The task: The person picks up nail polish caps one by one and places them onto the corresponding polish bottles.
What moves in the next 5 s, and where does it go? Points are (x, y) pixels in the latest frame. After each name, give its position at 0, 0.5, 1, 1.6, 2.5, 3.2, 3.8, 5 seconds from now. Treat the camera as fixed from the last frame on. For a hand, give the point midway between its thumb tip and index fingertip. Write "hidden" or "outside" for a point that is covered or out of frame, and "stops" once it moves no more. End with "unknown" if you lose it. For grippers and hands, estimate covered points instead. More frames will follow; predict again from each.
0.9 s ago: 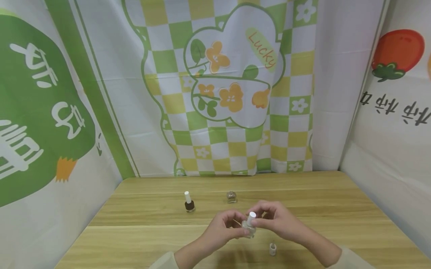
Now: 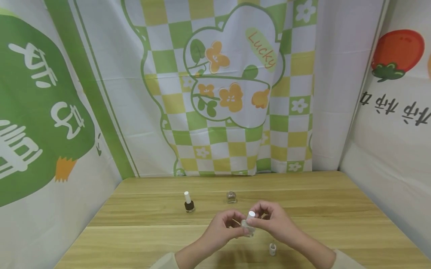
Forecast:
pale nail polish bottle: (249, 229) (249, 228) (250, 223) (257, 216) (266, 206) (270, 202) (271, 199) (270, 203)
white nail polish cap: (251, 216) (252, 215) (253, 212) (259, 205) (269, 197) (272, 193) (272, 190) (271, 194)
left hand: (242, 223) (242, 222) (244, 219) (250, 212) (259, 203) (262, 199) (262, 196) (262, 200)
right hand: (243, 216) (244, 216) (245, 212) (250, 205) (260, 196) (263, 192) (264, 188) (263, 192)

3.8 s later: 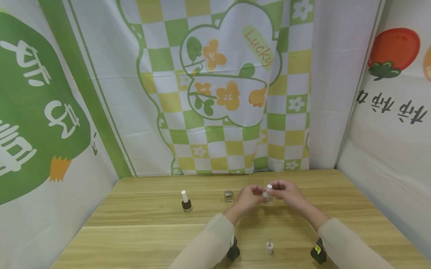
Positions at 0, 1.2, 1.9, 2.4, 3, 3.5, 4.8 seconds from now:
left hand: (259, 195) (259, 199) (259, 200) (258, 201) (259, 200) (258, 197) (236, 184)
right hand: (261, 187) (260, 191) (260, 193) (259, 193) (259, 193) (262, 191) (271, 192)

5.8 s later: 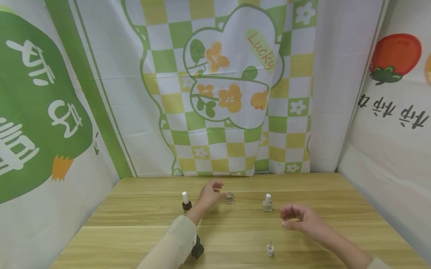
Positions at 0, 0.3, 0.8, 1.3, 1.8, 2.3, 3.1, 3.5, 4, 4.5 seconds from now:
white nail polish cap: (270, 251) (270, 251) (270, 251) (270, 251) (270, 250) (270, 250) (270, 244) (272, 233) (273, 221) (274, 214)
left hand: (220, 188) (220, 191) (222, 194) (223, 197) (223, 198) (223, 198) (224, 196) (228, 195) (229, 198) (229, 203)
right hand: (273, 215) (272, 224) (266, 236) (261, 244) (261, 247) (261, 248) (261, 241) (262, 230) (263, 219) (264, 212)

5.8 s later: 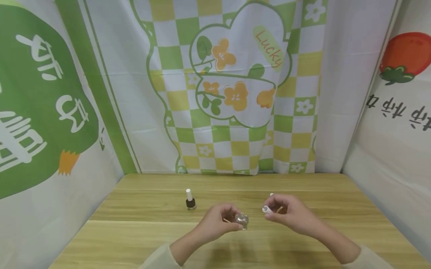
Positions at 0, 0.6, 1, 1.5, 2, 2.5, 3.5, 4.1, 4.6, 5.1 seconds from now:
glitter nail polish bottle: (242, 220) (241, 223) (241, 224) (240, 226) (240, 226) stops
white nail polish cap: (267, 211) (263, 215) (261, 216) (259, 218) (258, 217) (257, 218) (250, 220) (250, 220) (250, 219) (247, 216)
right hand: (258, 211) (251, 216) (250, 217) (248, 219) (247, 219) (245, 220) (240, 222) (238, 222) (239, 223) (241, 213)

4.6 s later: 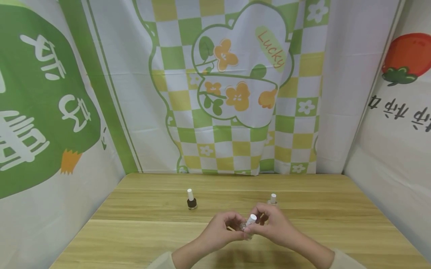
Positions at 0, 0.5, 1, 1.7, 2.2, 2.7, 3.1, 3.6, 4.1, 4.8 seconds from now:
right hand: (241, 223) (243, 213) (240, 216) stops

